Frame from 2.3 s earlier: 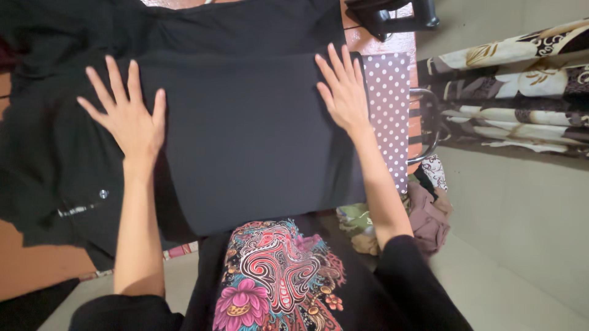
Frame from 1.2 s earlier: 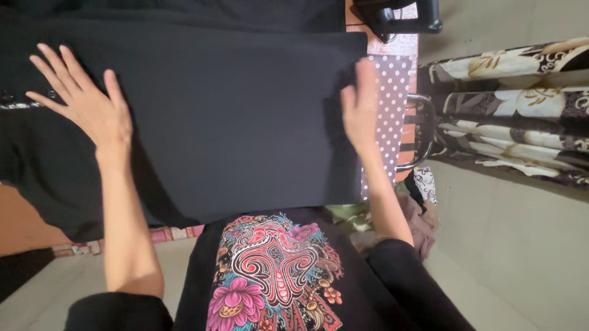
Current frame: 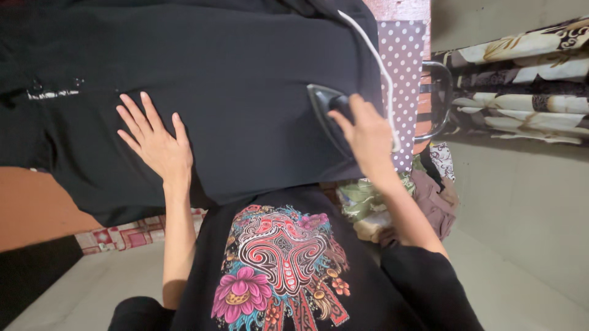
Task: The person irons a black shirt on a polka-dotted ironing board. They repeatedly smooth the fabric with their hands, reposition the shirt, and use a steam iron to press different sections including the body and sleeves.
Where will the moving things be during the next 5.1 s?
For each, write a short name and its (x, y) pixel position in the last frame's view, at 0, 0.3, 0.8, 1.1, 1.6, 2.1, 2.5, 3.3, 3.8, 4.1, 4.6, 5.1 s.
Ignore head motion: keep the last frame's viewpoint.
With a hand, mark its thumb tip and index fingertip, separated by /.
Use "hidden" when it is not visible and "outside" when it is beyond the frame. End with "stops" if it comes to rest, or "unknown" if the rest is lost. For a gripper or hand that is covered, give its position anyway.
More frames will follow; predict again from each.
black polo shirt: (198, 92) (198, 92) (198, 92) (198, 92) (198, 92) (198, 92) (198, 92) (198, 92) (198, 92) (198, 92) (198, 92) (208, 99)
black iron with white cord: (342, 118) (388, 110) (337, 182) (395, 159) (306, 116) (390, 66) (273, 105) (366, 50) (387, 78) (416, 51) outside outside
left hand: (176, 115)/(142, 93) (180, 119)/(147, 98) (231, 127)/(210, 100) (240, 131)/(224, 107) (222, 115)/(206, 87) (220, 111)/(204, 85) (200, 78)/(188, 49) (227, 83)/(213, 57) (267, 89)/(254, 54) (265, 89)/(253, 55) (218, 96)/(196, 68) (135, 125)/(93, 110)
right hand: (330, 115)/(349, 102) (373, 101)/(396, 97) (321, 193)/(332, 180) (378, 148)/(398, 145) (288, 119)/(307, 107) (375, 42)/(403, 42) (256, 131)/(268, 107) (342, 52)/(371, 49) (358, 76)/(387, 77) (393, 44)/(423, 40) outside (372, 75)/(388, 51)

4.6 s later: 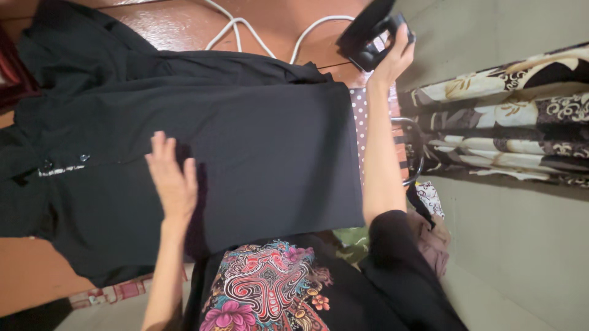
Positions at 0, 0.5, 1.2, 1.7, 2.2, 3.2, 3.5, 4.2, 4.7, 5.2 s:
black polo shirt: (189, 147) (192, 158) (191, 155) (189, 159) stops
black iron with white cord: (373, 35) (353, 60) (353, 60) (353, 60) (349, 90) (340, 165) (260, 181) (316, 130) (252, 132) (318, 112)
left hand: (191, 160)/(170, 139) (116, 190)/(78, 180) (131, 232)/(98, 222) (188, 154)/(166, 130) (182, 162)/(166, 139) (192, 167)/(175, 146) (178, 151)/(165, 129) (177, 145)/(156, 124) (169, 144)/(154, 122) (180, 141)/(162, 118)
right hand: (405, 28)/(395, 29) (330, 132)/(341, 111) (325, 203)/(329, 180) (326, 114)/(341, 92) unknown

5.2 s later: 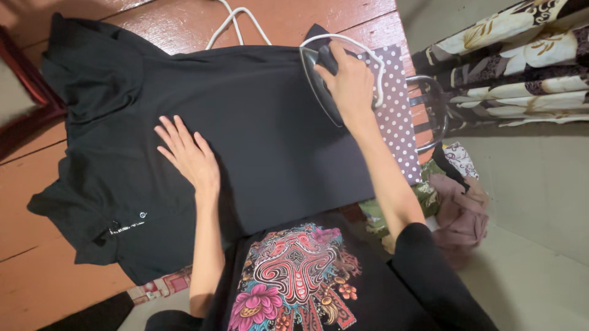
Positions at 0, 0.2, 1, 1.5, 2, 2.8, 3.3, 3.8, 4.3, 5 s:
black polo shirt: (216, 143) (216, 143) (216, 143) (216, 143) (216, 143) (216, 143) (200, 167) (210, 173) (207, 168) (205, 169)
black iron with white cord: (329, 81) (334, 107) (384, 95) (339, 159) (401, 106) (344, 16) stops
left hand: (199, 135)/(179, 115) (248, 133)/(237, 104) (274, 131)/(261, 105) (266, 127)/(259, 99) (259, 135)/(248, 111) (162, 169)/(138, 158) (169, 213)/(145, 201) (212, 142)/(189, 126) (211, 114)/(202, 103) (239, 102)/(226, 95)
right hand: (314, 72)/(329, 47) (316, 121)/(327, 99) (370, 81)/(392, 58) (320, 166)/(329, 143) (386, 96)/(409, 83) (365, 29)/(378, 17) (334, 163)/(332, 138) (321, 93)/(318, 69) (330, 62)/(336, 58) (347, 51)/(358, 47)

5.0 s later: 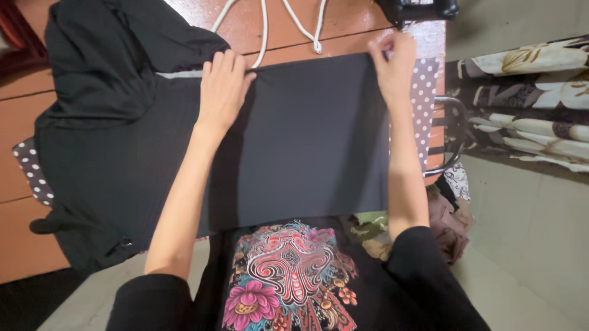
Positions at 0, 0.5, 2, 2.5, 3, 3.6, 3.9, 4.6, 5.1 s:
black polo shirt: (207, 143) (206, 143) (222, 143) (222, 143) (222, 143) (222, 143) (211, 136) (207, 134) (204, 137)
black iron with white cord: (414, 9) hidden (334, 169) (430, 135) (394, 84) (401, 45) (301, 76) (281, 65) (281, 72)
left hand: (254, 77)/(242, 66) (235, 69)/(228, 60) (228, 106)/(215, 75) (237, 108)/(218, 78) (325, 177)/(340, 149) (302, 140)/(307, 123) (222, 70)/(210, 63) (205, 60)/(192, 62) (205, 64)/(191, 65)

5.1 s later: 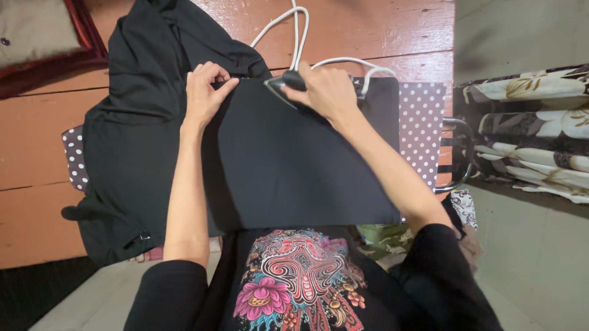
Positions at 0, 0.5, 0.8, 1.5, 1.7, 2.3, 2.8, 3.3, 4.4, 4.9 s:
black polo shirt: (230, 147) (251, 149) (251, 149) (251, 149) (251, 149) (256, 154) (299, 153) (317, 151) (303, 149) (305, 146)
black iron with white cord: (308, 92) (374, 98) (376, 155) (438, 62) (437, 10) (410, 31) (410, 31) (410, 31) (354, 64) (327, 83)
left hand: (236, 83)/(224, 83) (252, 93)/(241, 70) (321, 132)/(313, 100) (318, 129)/(310, 99) (315, 126)/(309, 98) (160, 138)/(131, 125) (219, 145)/(193, 131) (230, 94)/(201, 86) (204, 69)/(189, 52) (251, 80)/(239, 61)
right hand: (284, 96)/(309, 82) (348, 105)/(375, 100) (355, 161)/(384, 157) (419, 50)/(445, 44) outside/(448, 5) (403, 87)/(426, 75) (473, 112)/(487, 108) (407, 97)/(409, 82) (353, 96)/(359, 76) (311, 97)/(332, 79)

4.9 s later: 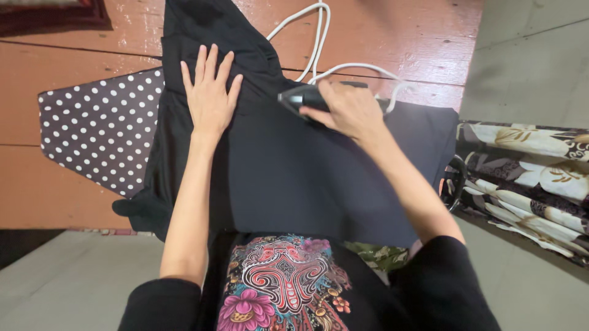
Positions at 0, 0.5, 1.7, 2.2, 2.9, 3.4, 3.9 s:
black iron with white cord: (322, 101) (327, 96) (323, 145) (369, 123) (354, 206) (393, 163) (400, 112)
left hand: (240, 79)/(230, 55) (239, 78)/(227, 56) (231, 126)/(215, 98) (216, 130)/(192, 109) (182, 150)/(175, 155) (269, 166)/(261, 149) (229, 147)/(217, 123)
right hand: (303, 111)/(328, 97) (309, 97)/(335, 82) (297, 155)/(317, 140) (345, 112)/(368, 99) (336, 210)/(359, 201) (381, 167)/(410, 160) (384, 99)/(410, 96)

